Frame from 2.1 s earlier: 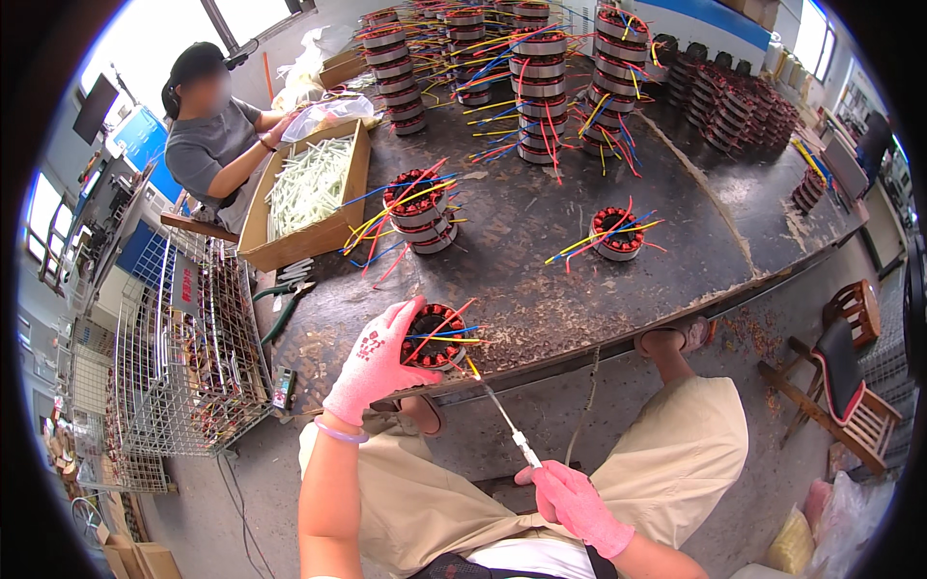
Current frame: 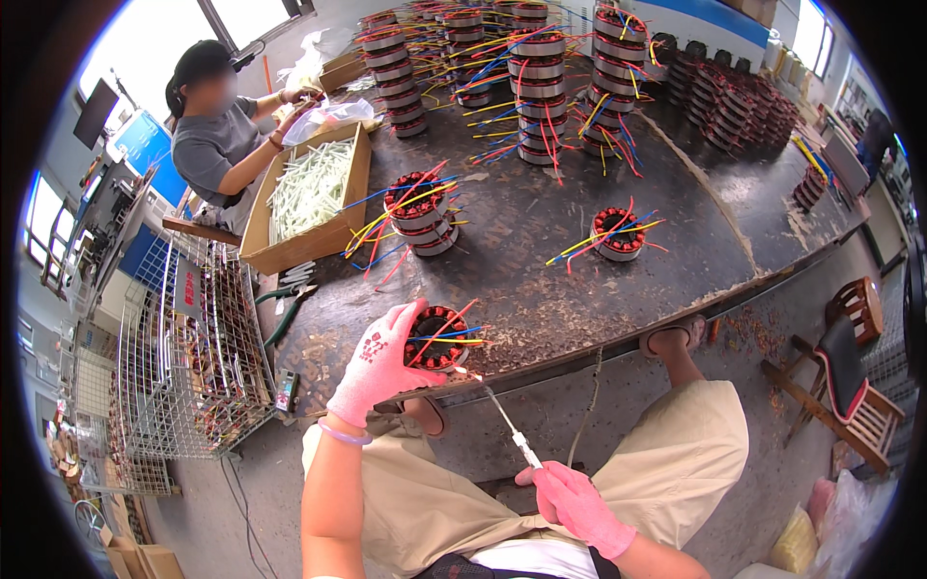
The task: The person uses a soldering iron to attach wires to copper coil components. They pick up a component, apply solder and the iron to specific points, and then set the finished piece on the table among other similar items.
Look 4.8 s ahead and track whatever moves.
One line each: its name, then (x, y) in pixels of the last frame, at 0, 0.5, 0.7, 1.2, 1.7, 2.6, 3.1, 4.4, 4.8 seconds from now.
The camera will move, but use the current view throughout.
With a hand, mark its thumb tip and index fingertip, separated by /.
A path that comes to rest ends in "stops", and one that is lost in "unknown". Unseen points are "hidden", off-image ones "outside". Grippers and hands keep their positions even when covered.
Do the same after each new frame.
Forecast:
left hand: (441, 380)/(424, 303) (442, 380)/(425, 303) (442, 379)/(425, 303) (441, 379)/(424, 302) (442, 379)/(426, 303) (440, 377)/(425, 301) (440, 379)/(424, 301) (451, 385)/(445, 305) (449, 384)/(443, 304)

